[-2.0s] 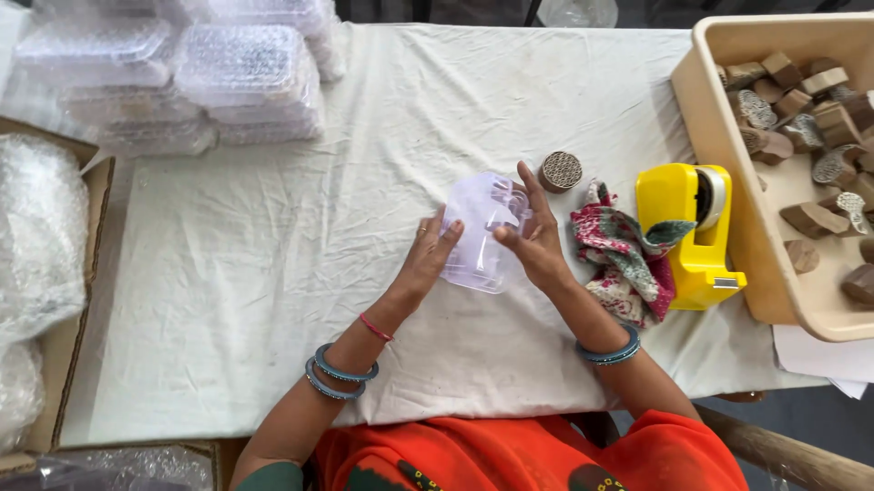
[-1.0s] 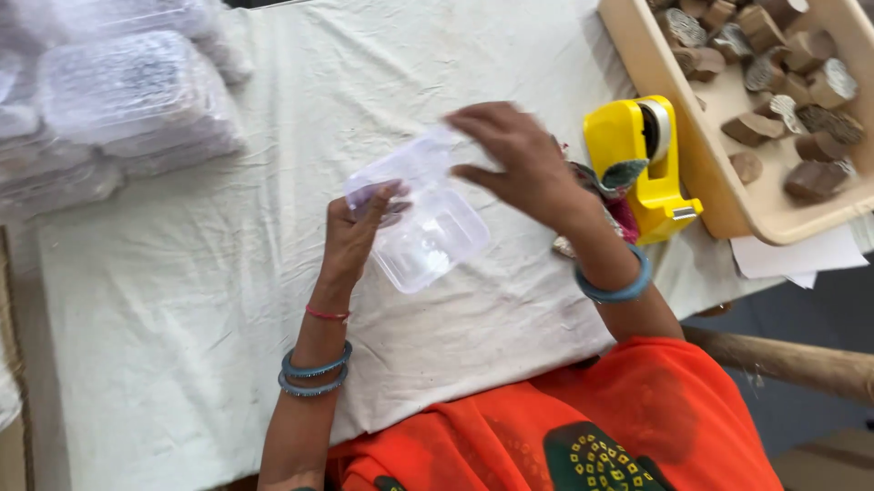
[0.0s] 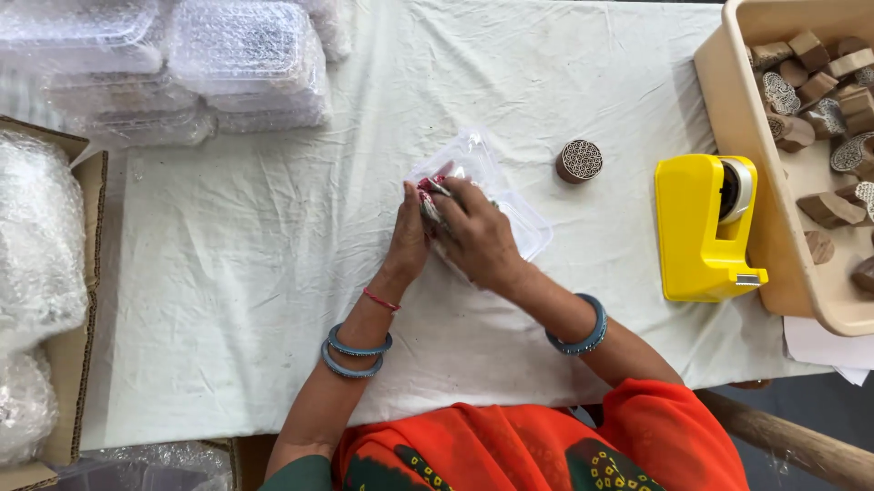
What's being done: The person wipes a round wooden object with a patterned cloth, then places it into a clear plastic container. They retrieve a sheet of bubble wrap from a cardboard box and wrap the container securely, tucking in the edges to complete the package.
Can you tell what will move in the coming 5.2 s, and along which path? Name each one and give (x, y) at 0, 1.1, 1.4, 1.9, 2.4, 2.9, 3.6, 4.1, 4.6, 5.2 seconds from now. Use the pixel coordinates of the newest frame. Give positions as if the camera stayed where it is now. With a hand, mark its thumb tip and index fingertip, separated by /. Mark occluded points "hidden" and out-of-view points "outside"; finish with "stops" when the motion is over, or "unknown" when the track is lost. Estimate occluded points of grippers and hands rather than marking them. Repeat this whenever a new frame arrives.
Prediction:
clear plastic container with hinged lid: (481, 198) (463, 218) (455, 216) (470, 200) (453, 210) (451, 197) (452, 172) (444, 166) (429, 161) (452, 172)
red floral patterned cloth: (437, 205) (487, 218) (466, 229) (429, 210) (471, 230) (452, 240) (459, 238) (464, 227) (438, 248) (458, 250)
left hand: (412, 184)/(456, 174) (398, 178)/(441, 160) (394, 177)/(438, 160) (400, 174)/(445, 157) (396, 172)/(439, 154) (416, 171)/(427, 150) (427, 184)/(451, 183) (426, 180)/(446, 176) (397, 177)/(423, 173) (434, 184)/(450, 185)
right hand: (445, 219)/(444, 180) (481, 202)/(478, 177) (474, 219)/(478, 191) (440, 212)/(433, 179) (482, 209)/(476, 179) (467, 280)/(472, 223) (464, 233)/(467, 205) (476, 208)/(475, 183) (439, 246)/(430, 211) (469, 240)/(452, 212)

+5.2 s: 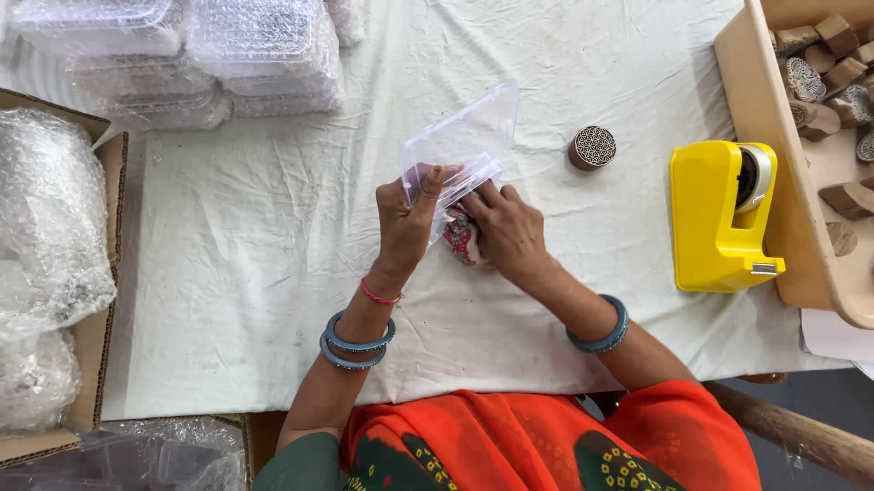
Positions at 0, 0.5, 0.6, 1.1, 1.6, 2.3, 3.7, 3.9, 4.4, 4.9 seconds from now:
clear plastic container with hinged lid: (457, 157) (388, 146) (385, 154) (444, 182) (477, 173) (412, 154) (419, 153) (412, 148) (430, 162) (434, 164)
red floral patterned cloth: (462, 235) (454, 320) (506, 278) (490, 228) (462, 263) (474, 239) (453, 270) (457, 257) (437, 269) (452, 271)
left hand: (439, 168)/(455, 170) (342, 146)/(371, 146) (332, 148)/(361, 149) (400, 159)/(416, 172) (433, 162)/(445, 160) (363, 149)/(386, 151) (393, 174)/(413, 154) (387, 171)/(407, 153) (398, 177)/(418, 158) (393, 172)/(414, 154)
right hand: (475, 227)/(459, 198) (480, 281)/(457, 266) (522, 245)/(507, 224) (515, 163)/(490, 153) (468, 188)/(442, 183) (482, 211)/(489, 189) (441, 213)/(435, 193) (445, 212)/(431, 193) (440, 246)/(432, 223) (457, 234)/(440, 212)

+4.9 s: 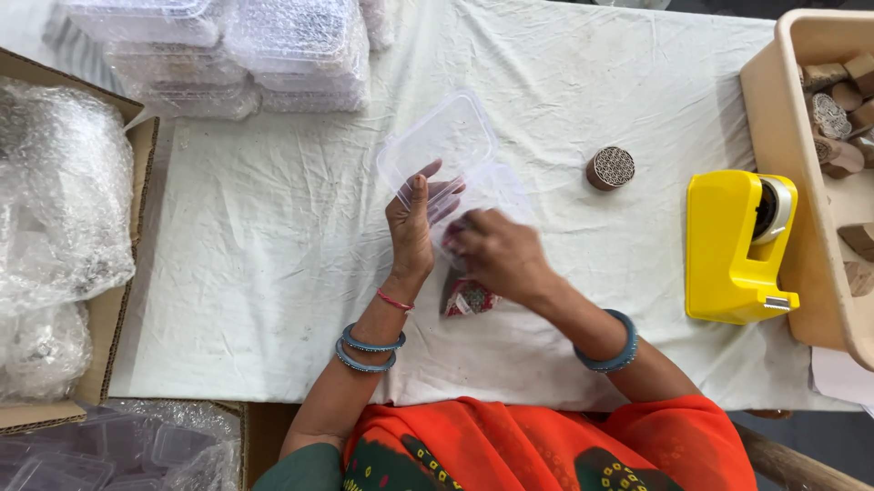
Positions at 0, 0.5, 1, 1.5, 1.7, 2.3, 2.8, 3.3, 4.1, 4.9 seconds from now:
clear plastic container with hinged lid: (457, 175) (462, 176) (451, 193) (481, 254) (466, 242) (444, 195) (466, 219) (422, 188) (465, 186) (509, 142)
red floral patterned cloth: (467, 280) (486, 284) (507, 218) (515, 238) (536, 265) (510, 240) (496, 265) (512, 256) (464, 274) (601, 299)
left hand: (418, 179)/(438, 164) (419, 193)/(455, 176) (417, 184)/(441, 177) (449, 197)/(461, 210) (436, 189)/(417, 218) (377, 168)/(391, 197) (414, 180)/(424, 185) (357, 176)/(384, 184) (424, 195)/(420, 164) (484, 102)/(487, 85)
right hand: (474, 244)/(459, 221) (456, 202)/(441, 175) (531, 158)/(530, 132) (477, 191)/(467, 182) (517, 196)/(503, 177) (525, 189)/(512, 179) (485, 225)/(463, 217) (528, 217)/(519, 202) (468, 272)/(464, 248) (617, 238)/(627, 208)

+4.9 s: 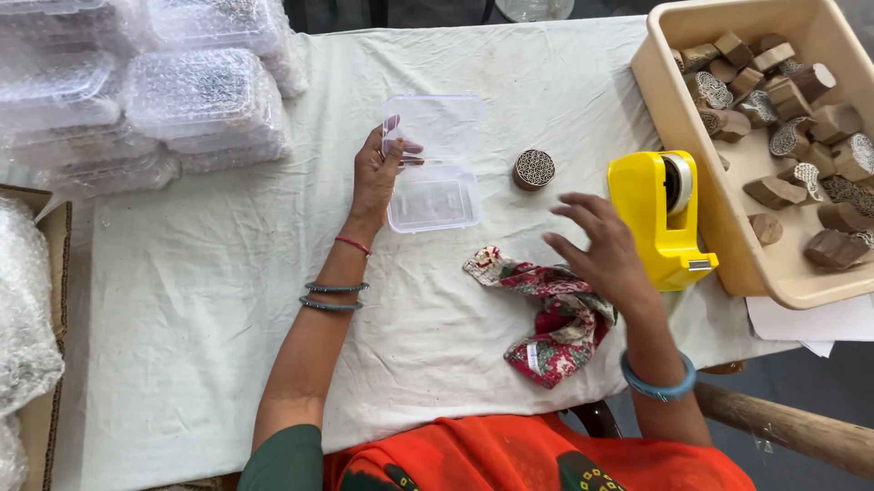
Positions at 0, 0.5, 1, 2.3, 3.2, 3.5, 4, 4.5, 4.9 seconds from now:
clear plastic container with hinged lid: (433, 170) (439, 178) (433, 184) (431, 190) (431, 205) stops
round carved wooden block: (533, 169) (533, 169) (534, 178) (432, 205) stops
left hand: (401, 138)/(403, 120) (430, 214)/(393, 163) (432, 234)/(389, 172) (434, 247)/(386, 172) (424, 239)/(401, 186) (427, 250)/(400, 187) (422, 255)/(401, 182) stops
right hand: (542, 246)/(547, 217) (483, 229)/(485, 205) (526, 198)/(543, 149) (490, 145)/(499, 119) (467, 228)/(466, 192) (463, 240)/(463, 180) (462, 246)/(461, 179) (464, 245)/(462, 183) (464, 246)/(463, 187)

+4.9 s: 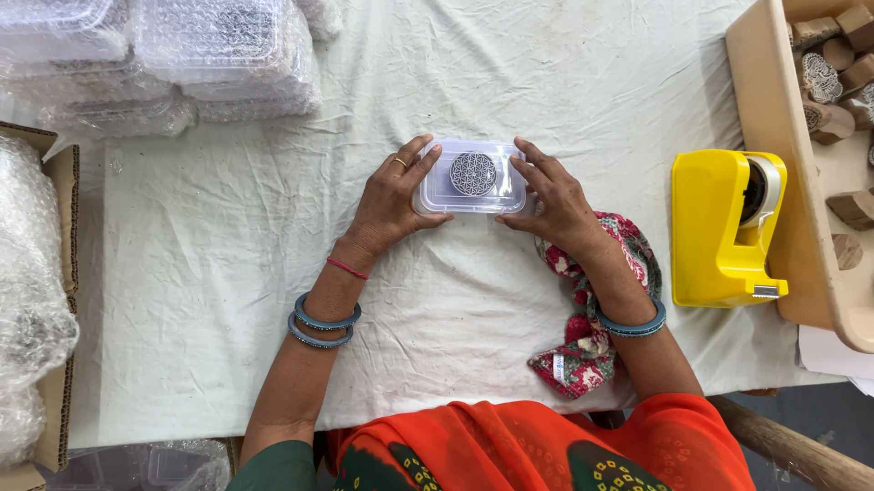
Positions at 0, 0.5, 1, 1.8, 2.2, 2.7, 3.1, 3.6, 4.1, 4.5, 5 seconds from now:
clear plastic container with hinged lid: (471, 177) (471, 178) (476, 184) (469, 201) (450, 209) (501, 243) (493, 243) (454, 209) (440, 212) (401, 229) (413, 224)
red floral patterned cloth: (580, 306) (580, 306) (580, 306) (561, 298) (509, 286) (552, 280) (550, 289) (656, 330) (559, 394) stops
round carved wooden block: (472, 173) (472, 173) (474, 172) (477, 188) (489, 205) (506, 228) (503, 228) (469, 197) (465, 200) (431, 216) (436, 210)
left hand: (449, 221)/(440, 147) (449, 220)/(440, 150) (454, 221)/(436, 133) (463, 236)/(434, 137) (458, 234)/(432, 142) (479, 272)/(476, 170) (479, 268)/(475, 173) (457, 227)/(440, 134) (409, 249)/(372, 169) (80, 312)/outside outside
right hand: (500, 220)/(508, 155) (503, 219)/(509, 160) (498, 221)/(518, 141) (583, 229)/(575, 202) (491, 191)/(481, 171) (543, 179)/(529, 171) (551, 179)/(541, 175) (657, 239)/(684, 219) (480, 214)/(486, 155) (451, 219)/(452, 161) (448, 222)/(452, 162)

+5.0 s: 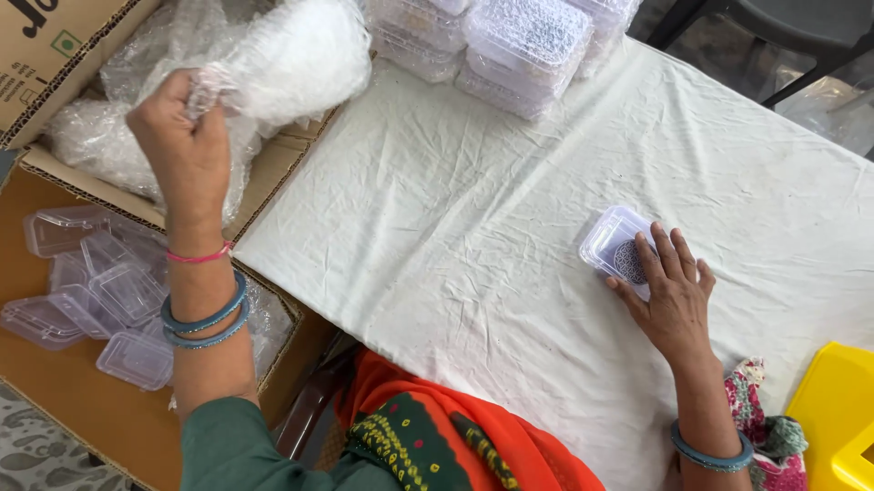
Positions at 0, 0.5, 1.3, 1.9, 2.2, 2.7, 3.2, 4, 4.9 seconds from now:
sheet of bubble wrap: (266, 75) (341, 125) (241, 93) (104, 169) (73, 162) outside (59, 208) (125, 223) (215, 126)
crumpled bundle of bubble wrap: (205, 95) (205, 95) (266, 83) (209, 121) (216, 108) (238, 86) (197, 111) (215, 71) (220, 85)
left hand: (211, 87)/(227, 85) (364, 213)/(371, 180) (117, 119)/(121, 107) outside outside outside unknown
right hand: (607, 280)/(640, 236) (401, 214)/(380, 142) (394, 67)/(378, 36) (312, 167)/(285, 128) (246, 209)/(221, 172) (307, 131)/(290, 107) (272, 164)/(251, 134) (294, 146)/(295, 121) (595, 211)/(609, 178)

